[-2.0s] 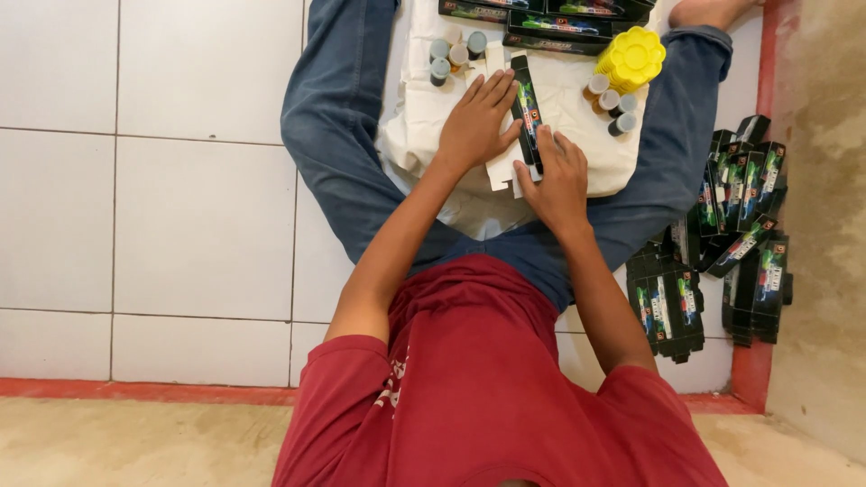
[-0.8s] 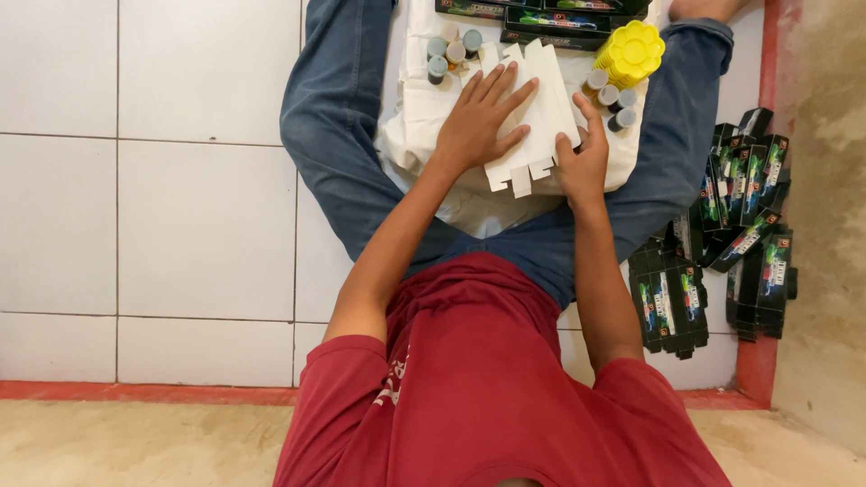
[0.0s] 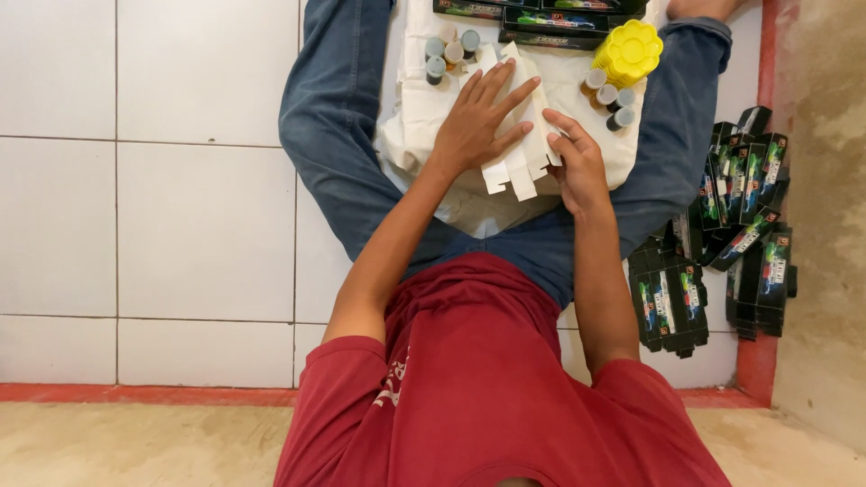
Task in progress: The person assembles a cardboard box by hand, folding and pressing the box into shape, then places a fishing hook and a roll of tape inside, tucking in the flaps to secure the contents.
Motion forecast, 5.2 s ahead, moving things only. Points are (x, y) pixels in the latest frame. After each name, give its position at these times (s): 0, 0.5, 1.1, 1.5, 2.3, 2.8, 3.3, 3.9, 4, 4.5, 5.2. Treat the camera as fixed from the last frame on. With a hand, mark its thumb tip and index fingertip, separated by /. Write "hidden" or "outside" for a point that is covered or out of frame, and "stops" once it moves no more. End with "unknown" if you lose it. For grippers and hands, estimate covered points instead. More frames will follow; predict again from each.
left hand: (530, 125)/(536, 79) (529, 122)/(522, 66) (521, 122)/(519, 80) (520, 121)/(512, 80) stops
right hand: (552, 139)/(545, 114) (547, 132)/(535, 117) (539, 143)/(536, 117) (538, 138)/(540, 120) (523, 101)/(517, 65) (525, 105)/(518, 77) (519, 115)/(522, 81) (517, 132)/(522, 104) (515, 130)/(521, 106) (517, 139)/(523, 110) (514, 157)/(528, 119)

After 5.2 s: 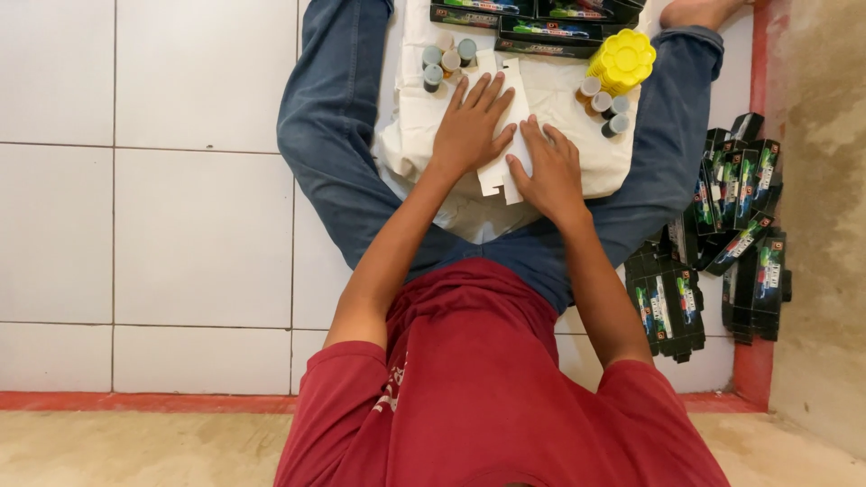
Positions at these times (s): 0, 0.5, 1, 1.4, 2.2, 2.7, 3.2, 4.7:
flat black and white cardboard box: (502, 126) (502, 124) (501, 124) (503, 120) (502, 117) (501, 114) (503, 115) (527, 115)
right hand: (512, 162)/(525, 124) (511, 168)/(525, 129) (511, 170)/(527, 132) (513, 168)/(529, 132) (520, 176)/(540, 139) (525, 183)/(546, 150) (536, 147)/(536, 132) (557, 141)/(563, 120)

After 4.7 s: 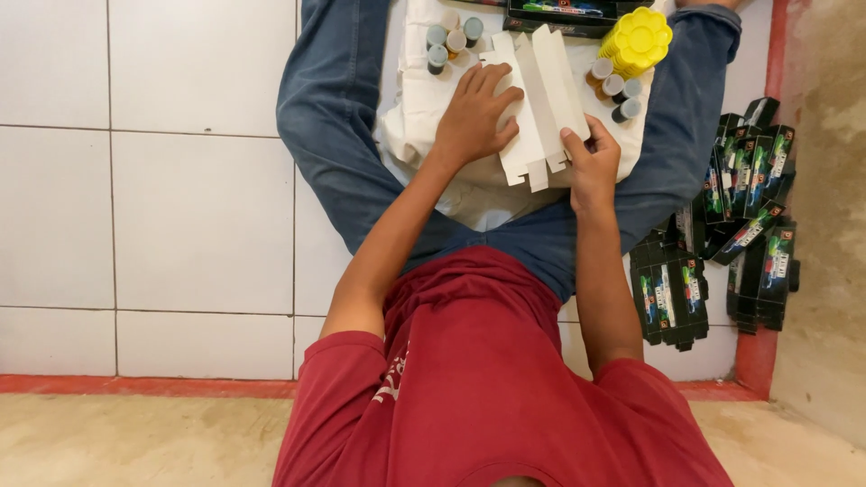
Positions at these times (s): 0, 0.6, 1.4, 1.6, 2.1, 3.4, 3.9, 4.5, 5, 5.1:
flat black and white cardboard box: (534, 107) (514, 107) (510, 116) (510, 113) (511, 111) (512, 109) (508, 99) stops
left hand: (512, 117)/(515, 94) (488, 93)/(495, 57) (512, 109)/(510, 70) (510, 107)/(510, 66) (513, 106)/(511, 68) (516, 105)/(512, 65) (521, 114)/(514, 69) stops
right hand: (565, 134)/(572, 113) (506, 167)/(514, 127) (521, 102)/(512, 66) (519, 100)/(511, 61) (521, 106)/(516, 71) (529, 145)/(535, 106) (535, 143)/(538, 107) (546, 150)/(546, 116) (537, 168)/(554, 128) (538, 169)/(556, 129)

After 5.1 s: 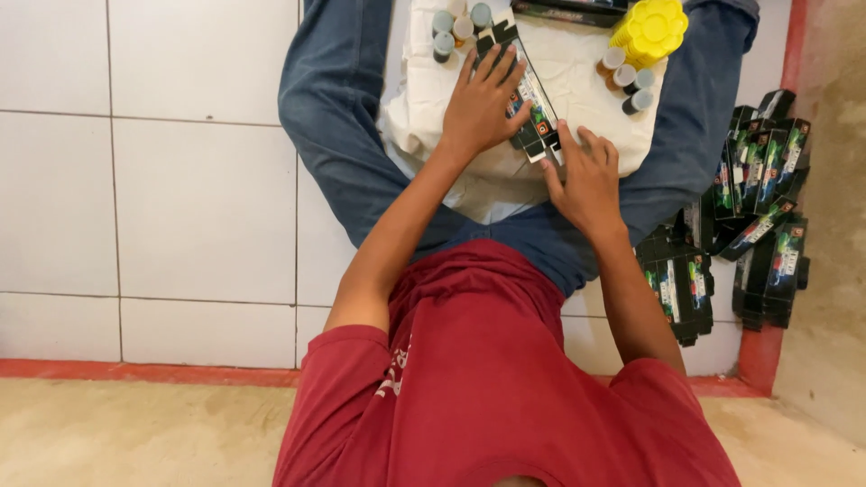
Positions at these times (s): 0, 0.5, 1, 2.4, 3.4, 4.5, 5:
flat black and white cardboard box: (518, 87) (521, 86) (534, 89) (546, 106) (519, 104) stops
left hand: (529, 100)/(519, 60) (540, 100)/(534, 50) (541, 102)/(527, 38) (558, 109)/(551, 82) (520, 108)/(513, 67) stops
right hand: (545, 161)/(564, 120) (520, 156)/(563, 92) (566, 131)/(572, 130) (570, 139)/(568, 118) (534, 100)/(526, 56) (522, 111)/(533, 82) (522, 128)/(536, 95)

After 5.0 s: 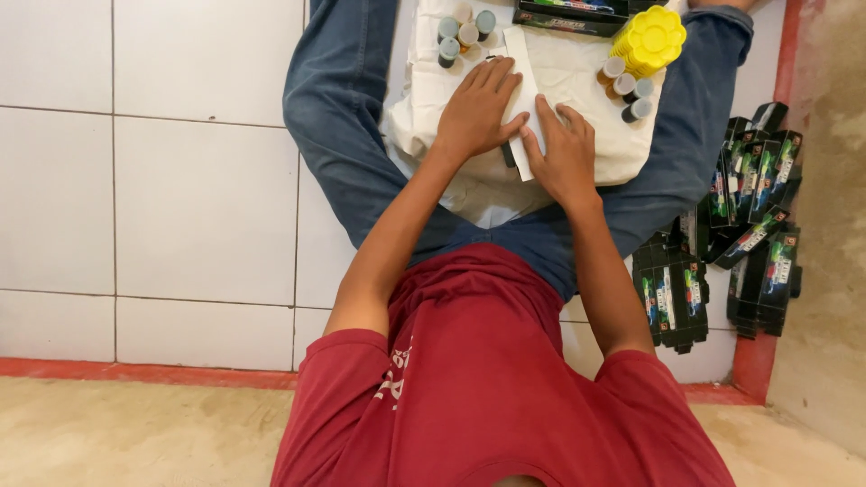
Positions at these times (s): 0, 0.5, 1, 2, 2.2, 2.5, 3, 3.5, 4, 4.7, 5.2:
left hand: (525, 113)/(516, 75) (525, 112)/(516, 73) (523, 110)/(516, 69) (525, 117)/(519, 71) (525, 116)/(518, 70) (524, 114)/(519, 69) (524, 110)/(519, 68) (525, 109)/(519, 67) (524, 109)/(519, 66) (513, 121)/(534, 74) (506, 106)/(522, 95)
right hand: (525, 132)/(539, 100) (525, 154)/(547, 114) (536, 163)/(551, 126) (546, 153)/(553, 112) (544, 153)/(552, 113) (546, 156)/(558, 123) (551, 154)/(561, 124) (554, 157)/(562, 129) (562, 154)/(567, 134) (536, 154)/(557, 108) (528, 168)/(551, 122)

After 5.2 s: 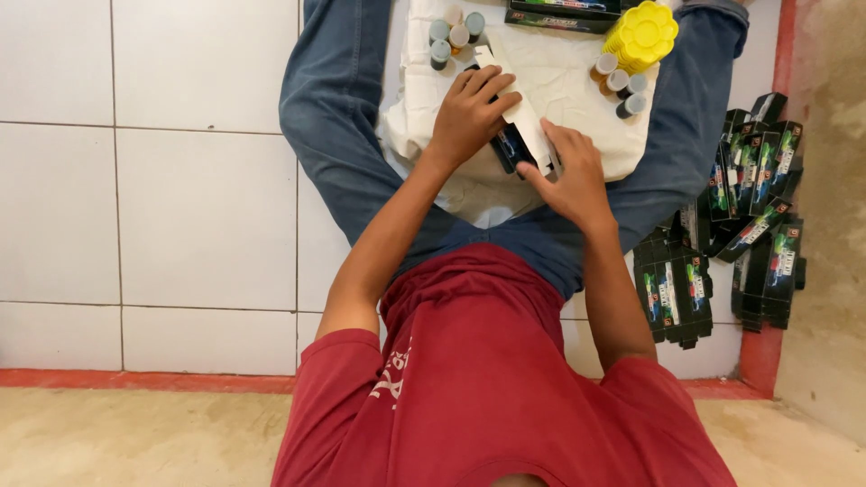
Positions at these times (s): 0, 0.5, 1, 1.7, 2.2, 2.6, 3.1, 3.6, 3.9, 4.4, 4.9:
flat black and white cardboard box: (514, 114) (539, 108) (545, 103) (526, 107) (521, 107) (526, 107) (519, 112) (515, 114) stops
left hand: (499, 108)/(514, 96) (523, 105)/(526, 98) (497, 102)/(509, 99) (480, 110)/(494, 101) (479, 109)/(492, 99) (491, 107)/(502, 62) (509, 105)/(513, 63) (509, 114)/(504, 67) (507, 110)/(502, 65) (504, 112)/(497, 74) (502, 143)/(494, 97)
right hand: (522, 168)/(543, 121) (581, 155)/(595, 134) (576, 146)/(571, 141) (549, 178)/(537, 138) (520, 112)/(515, 98) (518, 105)/(516, 97) (527, 109)/(521, 68) (521, 94)/(517, 70) (519, 92)/(513, 67) (511, 87)/(510, 63) (510, 91)/(514, 67)

